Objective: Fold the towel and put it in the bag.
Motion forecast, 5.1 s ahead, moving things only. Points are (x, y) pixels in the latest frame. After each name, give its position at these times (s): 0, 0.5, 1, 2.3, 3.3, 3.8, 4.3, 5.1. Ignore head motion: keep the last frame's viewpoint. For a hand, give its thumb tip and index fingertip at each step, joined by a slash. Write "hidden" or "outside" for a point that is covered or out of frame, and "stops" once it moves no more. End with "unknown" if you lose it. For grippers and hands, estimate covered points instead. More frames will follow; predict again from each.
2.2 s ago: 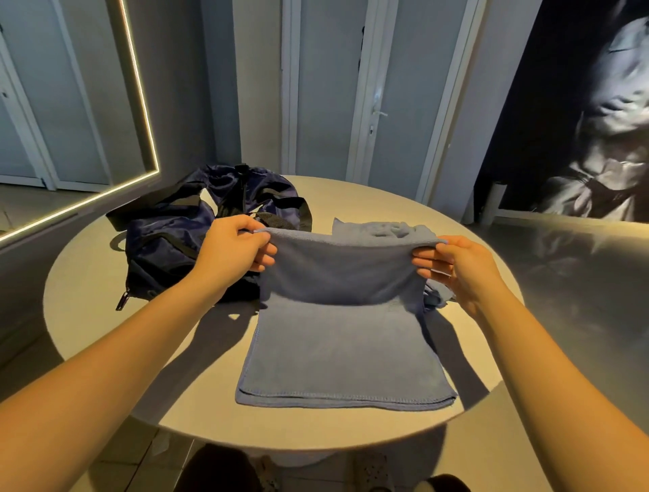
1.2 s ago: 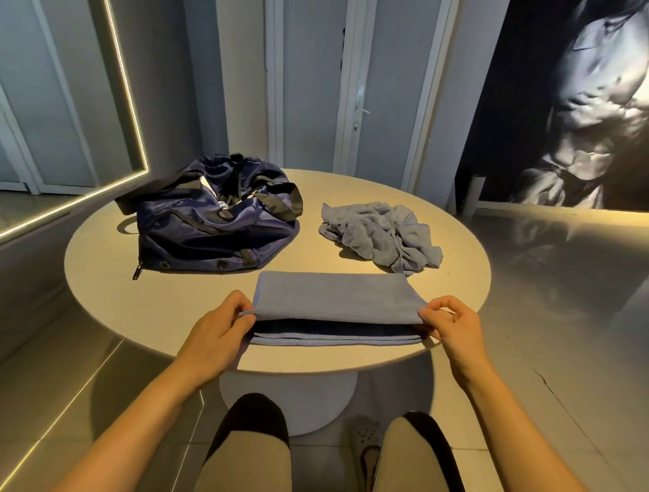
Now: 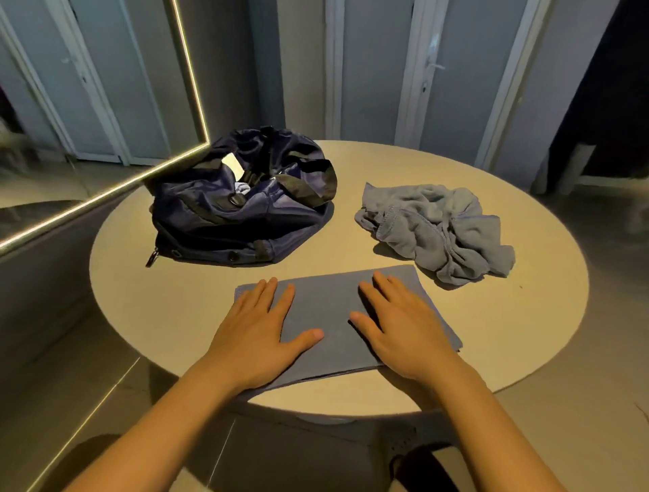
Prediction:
blue-grey fitness towel: (335, 325) (321, 322) (305, 327) (298, 321) (343, 315) (340, 322) (350, 330) (326, 308)
left hand: (317, 330)/(291, 277) (303, 332)/(271, 281) (251, 325)/(262, 290) (247, 275)/(254, 270) (311, 268)/(299, 276) (294, 278)/(289, 273) (341, 312)/(346, 278) (310, 324)/(318, 311)
right hand: (353, 310)/(362, 277) (348, 291)/(362, 264) (334, 321)/(342, 302) (354, 320)/(342, 323) (391, 291)/(392, 304) (386, 301)/(399, 294) (380, 299)/(397, 302) (367, 320)/(379, 317)

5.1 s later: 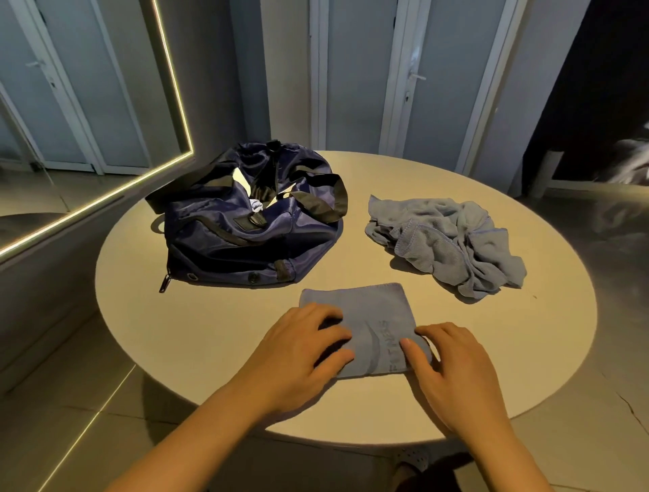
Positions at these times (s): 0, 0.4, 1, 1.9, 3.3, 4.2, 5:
blue-grey fitness towel: (361, 330) (356, 331) (358, 323) (355, 307) (375, 337) (377, 308) (279, 194)
navy duffel bag: (251, 217) (251, 217) (251, 217) (251, 217) (251, 217) (254, 224) (247, 282)
left hand: (351, 349)/(353, 333) (334, 366)/(339, 331) (321, 333)/(318, 332) (313, 276)/(301, 287) (385, 280)/(381, 272) (257, 212)/(234, 194) (243, 228)/(222, 233)
right hand: (406, 341)/(410, 335) (383, 376)/(379, 337) (395, 331)/(393, 333) (386, 280)/(398, 290) (368, 320)/(355, 293) (387, 287)/(371, 282) (285, 181)/(277, 179)

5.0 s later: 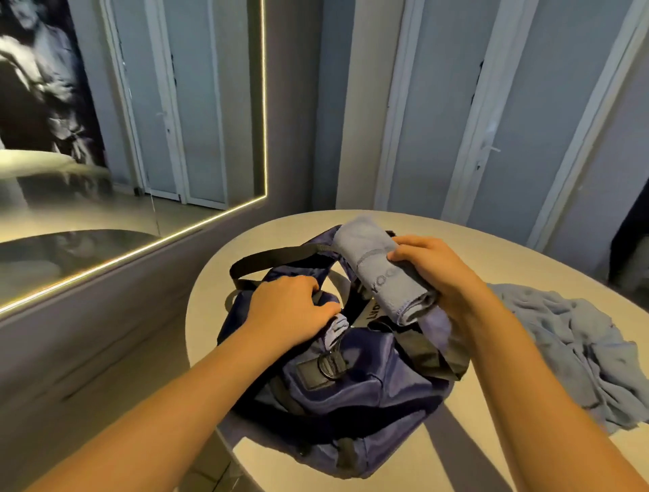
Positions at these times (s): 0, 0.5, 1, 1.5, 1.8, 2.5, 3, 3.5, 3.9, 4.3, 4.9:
blue-grey fitness towel: (380, 269) (364, 240) (349, 283) (321, 298) (320, 302) (322, 305) (343, 315) (343, 315) hidden hidden hidden
blue-grey fitness towel: (573, 350) (573, 350) (573, 350) (573, 350) (573, 350) (573, 350) (573, 350) (573, 350) (573, 350) (550, 344) (551, 350)
navy duffel bag: (335, 355) (338, 342) (343, 324) (345, 321) (346, 323) (348, 329) (348, 331) (333, 300) (343, 286) (339, 291) (339, 291)
left hand: (339, 297)/(315, 297) (315, 278)/(313, 295) (278, 220)/(282, 243) (293, 228)/(301, 240) (294, 236)/(299, 251) (303, 255)/(312, 240) (329, 289)/(331, 278) (327, 255)/(322, 252) (373, 231)/(363, 222) (529, 344)/(511, 316) (502, 273)/(505, 274)
right hand: (388, 256)/(381, 253) (372, 225)/(369, 220) (351, 265)/(348, 261) (323, 270)/(314, 266) (332, 283)/(326, 280) (334, 279)/(330, 279) (409, 254)/(415, 260) (388, 277)/(393, 264) (439, 269)/(442, 263) (558, 338)/(552, 337) (608, 326)/(610, 331)

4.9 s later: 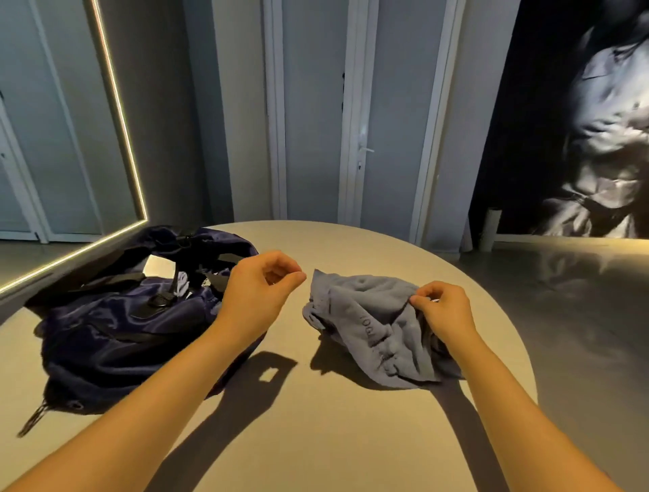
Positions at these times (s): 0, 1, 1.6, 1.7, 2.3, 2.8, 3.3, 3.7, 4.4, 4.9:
blue-grey fitness towel: (377, 330) (392, 360) (389, 349) (392, 350) (404, 333) (353, 307) (340, 289) (266, 419) (284, 408) (248, 410)
left hand: (301, 272)/(302, 273) (334, 354)/(337, 341) (347, 365)/(344, 357) (346, 361)/(345, 364) (294, 300)/(286, 303) (212, 241)/(219, 239) (196, 148)/(229, 126) (259, 246)/(269, 257) (315, 279)/(314, 290) (253, 207)/(253, 233)
right hand: (412, 298)/(413, 302) (440, 343)/(453, 362) (423, 376)/(436, 393) (443, 352)/(442, 358) (528, 237)/(513, 240) (520, 196)/(509, 187) (531, 121)/(507, 131) (352, 233)/(323, 244) (333, 297)/(313, 294) (373, 256)/(353, 249)

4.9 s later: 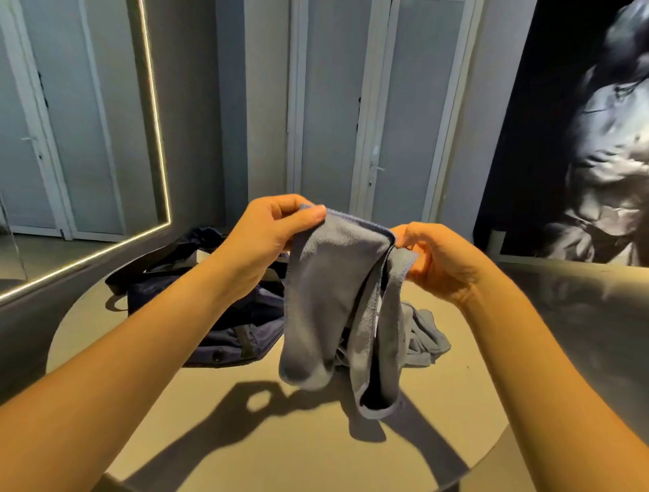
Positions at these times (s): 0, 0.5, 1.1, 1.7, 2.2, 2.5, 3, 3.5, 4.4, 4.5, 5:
blue-grey fitness towel: (340, 309) (322, 355) (328, 358) (310, 374) (306, 377) (307, 380) (327, 345) (349, 358) (353, 357) stops
left hand: (324, 211)/(323, 227) (282, 210)/(283, 226) (302, 244)/(305, 255) (314, 280)/(319, 286) (307, 282)/(317, 292) (304, 290)/(316, 292) (306, 313)/(300, 315) (295, 338)/(294, 331) (331, 394)/(331, 386) (345, 398)/(333, 388) (351, 390)/(338, 387)
right hand: (396, 249)/(383, 243) (404, 233)/(388, 226) (377, 245)/(378, 262) (331, 289)/(326, 291) (321, 294)/(314, 295) (322, 298)/(316, 288) (335, 251)/(334, 261) (400, 280)/(386, 282) (403, 327)/(395, 324) stops

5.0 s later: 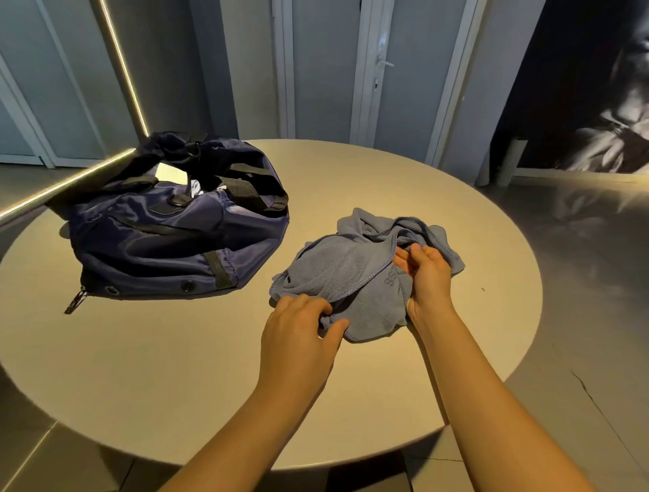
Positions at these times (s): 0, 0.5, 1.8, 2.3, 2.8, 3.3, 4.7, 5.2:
blue-grey fitness towel: (350, 282) (349, 281) (274, 183) (263, 176) (232, 181) (263, 172) (299, 373) (299, 373)
blue-grey fitness towel: (385, 227) (385, 227) (385, 227) (385, 227) (385, 227) (385, 227) (388, 250) (380, 231)
navy duffel bag: (177, 220) (177, 220) (177, 220) (177, 220) (177, 220) (177, 220) (202, 209) (201, 209)
left hand: (344, 319)/(329, 317) (348, 324)/(333, 323) outside outside outside outside (203, 298)/(178, 244) (227, 255)/(209, 224)
right hand: (410, 246)/(404, 247) (412, 250)/(405, 248) outside outside unknown

